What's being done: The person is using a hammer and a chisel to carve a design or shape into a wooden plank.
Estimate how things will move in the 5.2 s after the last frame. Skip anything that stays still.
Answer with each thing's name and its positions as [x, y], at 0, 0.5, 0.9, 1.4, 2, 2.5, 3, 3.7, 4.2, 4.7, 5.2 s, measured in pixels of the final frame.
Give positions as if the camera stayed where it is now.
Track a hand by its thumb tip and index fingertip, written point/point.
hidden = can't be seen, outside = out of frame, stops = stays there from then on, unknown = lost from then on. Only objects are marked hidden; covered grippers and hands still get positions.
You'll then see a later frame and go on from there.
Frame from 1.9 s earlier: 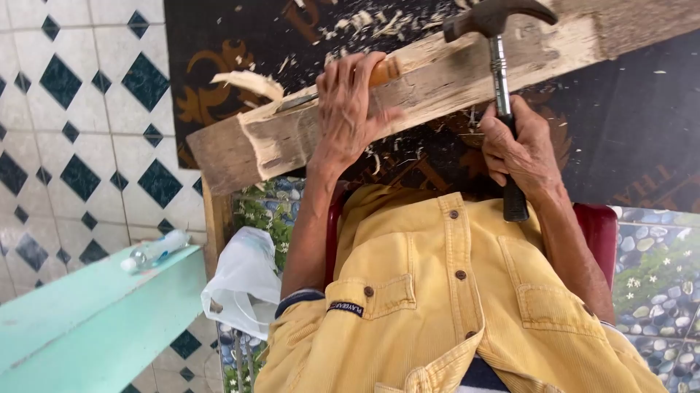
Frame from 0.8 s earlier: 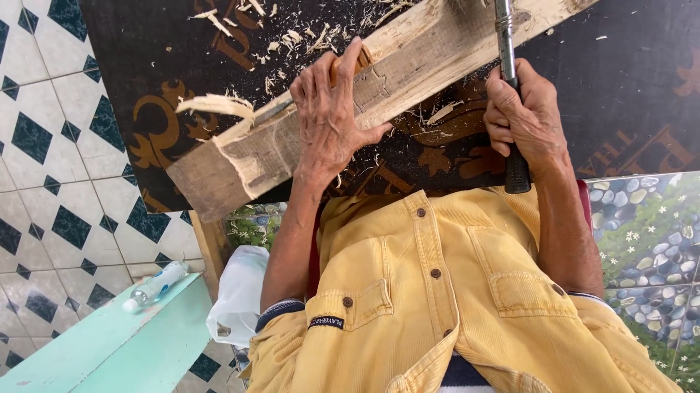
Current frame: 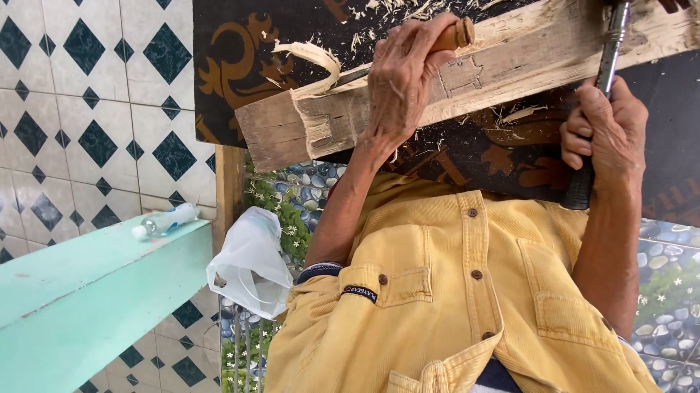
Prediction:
claw hammer with black grip: [605, 74] [607, 70] [609, 68] [614, 64] [602, 85] [593, 81] [602, 71] [551, 83] [581, 78] [573, 75] [619, 71]
left hand: [450, 52]/[445, 18] [448, 60]/[447, 23] [460, 54]/[453, 24] [443, 56]/[445, 25] [440, 56]/[439, 28] [447, 55]/[440, 24] [446, 54]/[439, 23] [443, 55]/[435, 24] [442, 56]/[431, 28] [446, 53]/[433, 25] [437, 62]/[431, 31]
right hand: [584, 86]/[586, 99] [587, 85]/[587, 97] [588, 86]/[586, 96] [610, 77]/[587, 94] [593, 102]/[568, 120] [585, 95]/[566, 115] [582, 89]/[568, 102] [538, 106]/[529, 123] [564, 94]/[552, 107] [565, 92]/[550, 111] [608, 94]/[586, 106]

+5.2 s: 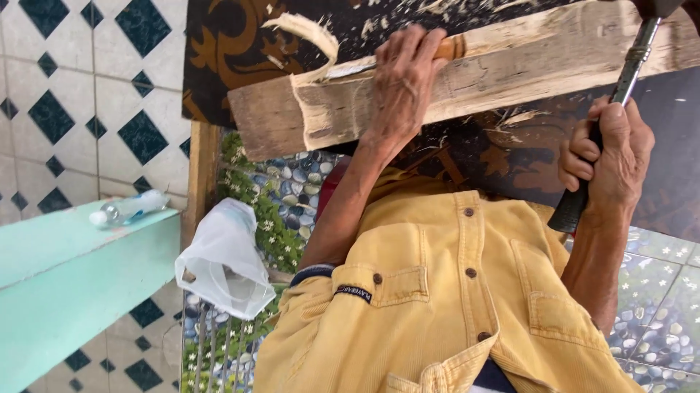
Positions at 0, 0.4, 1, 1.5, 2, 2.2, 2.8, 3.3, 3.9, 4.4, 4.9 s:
claw hammer with black grip: [623, 87] [523, 100] [560, 97] [526, 95] [526, 94] [529, 94] [526, 92] [531, 94] [565, 90] [551, 86] [526, 92]
chisel with orange wooden handle: [396, 60] [397, 59] [393, 63] [390, 60] [384, 55] [327, 46] [405, 63] [394, 56] [389, 59] [386, 58] [384, 54]
left hand: [441, 64]/[440, 32] [431, 57]/[428, 36] [428, 60]/[426, 37] [444, 64]/[431, 36] [416, 62]/[419, 22] [331, 58]/[328, 22] [461, 68]/[451, 32] [445, 57]/[438, 27] [435, 58]/[428, 31] [433, 54]/[427, 26] [423, 54]/[419, 21]
right hand: [613, 108]/[588, 118] [514, 117]/[508, 138] [545, 112]/[535, 130] [514, 113]/[511, 129] [516, 112]/[513, 128] [517, 113]/[514, 126] [516, 112]/[511, 125] [524, 112]/[515, 126] [555, 108]/[537, 121] [530, 113]/[528, 127] [518, 109]/[512, 123]

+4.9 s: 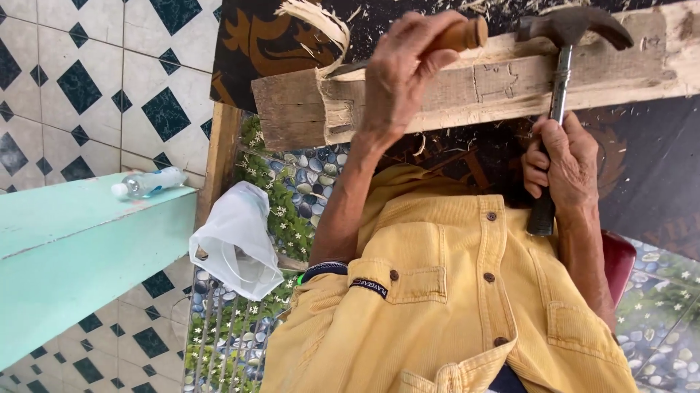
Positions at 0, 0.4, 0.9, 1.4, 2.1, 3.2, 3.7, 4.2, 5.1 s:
claw hammer with black grip: [558, 100] [561, 101] [558, 106] [562, 103] [566, 106] [647, 64] [650, 87] stops
chisel with orange wooden handle: [413, 50] [309, 42] [274, 47] [265, 69] [242, 105] [294, 62] [289, 57] [281, 60] [289, 53]
long curled wood shaving: [324, 20] [324, 20] [324, 20] [324, 20] [324, 20] [324, 20] [324, 20] [327, 12] [373, 14]
left hand: [454, 53]/[454, 19] [286, 55]/[298, 8] [245, 59]/[263, 29] [279, 57]/[270, 40] [257, 78]/[240, 87] [319, 40]/[311, 25] [316, 21]/[310, 17] [319, 18]/[306, 23] [324, 17]/[312, 17]
right hand: [548, 118]/[540, 132] [549, 118]/[542, 130] [547, 124]/[538, 135] [544, 125]/[542, 132] [563, 131]/[555, 142] [641, 98]/[667, 81] [419, 42]/[425, 19] [346, 19]/[363, 20] outside/[378, 24]

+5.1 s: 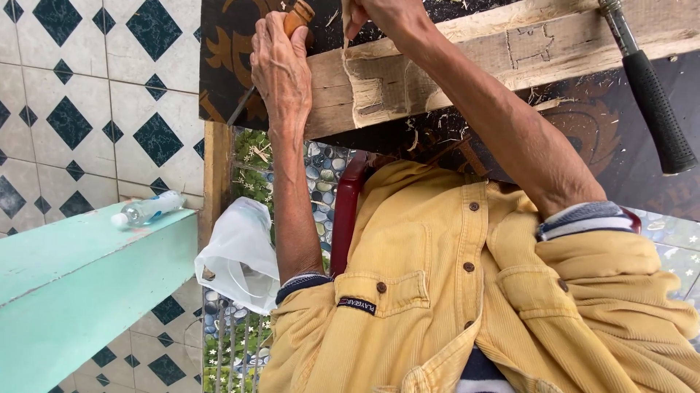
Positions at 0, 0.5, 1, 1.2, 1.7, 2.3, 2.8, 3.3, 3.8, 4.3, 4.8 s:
long curled wood shaving: [348, 16] [286, 24] hidden hidden hidden hidden hidden hidden hidden hidden hidden
left hand: [299, 25]/[287, 26] [307, 47]/[261, 32] [300, 28]/[287, 25] [301, 27]/[286, 23] [303, 28]/[275, 7] [304, 29]/[278, 8] [304, 29]/[277, 7] [305, 30]/[285, 16] [303, 27]/[288, 20] [304, 29]/[289, 25] [314, 39]/[293, 28]
right hand: outside/[354, 26] [305, 81]/[319, 76] [365, 34]/[361, 33] [354, 42]/[358, 48] [361, 25]/[361, 31] [377, 37]/[375, 42] unknown

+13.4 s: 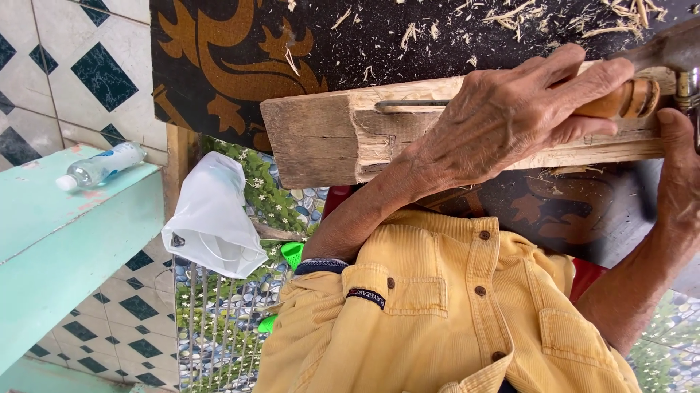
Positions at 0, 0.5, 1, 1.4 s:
claw hammer with black grip: hidden hidden [690, 102] outside
left hand: [613, 119]/[621, 67] [614, 125]/[629, 73] [614, 126]/[623, 68] [584, 95]/[587, 76]

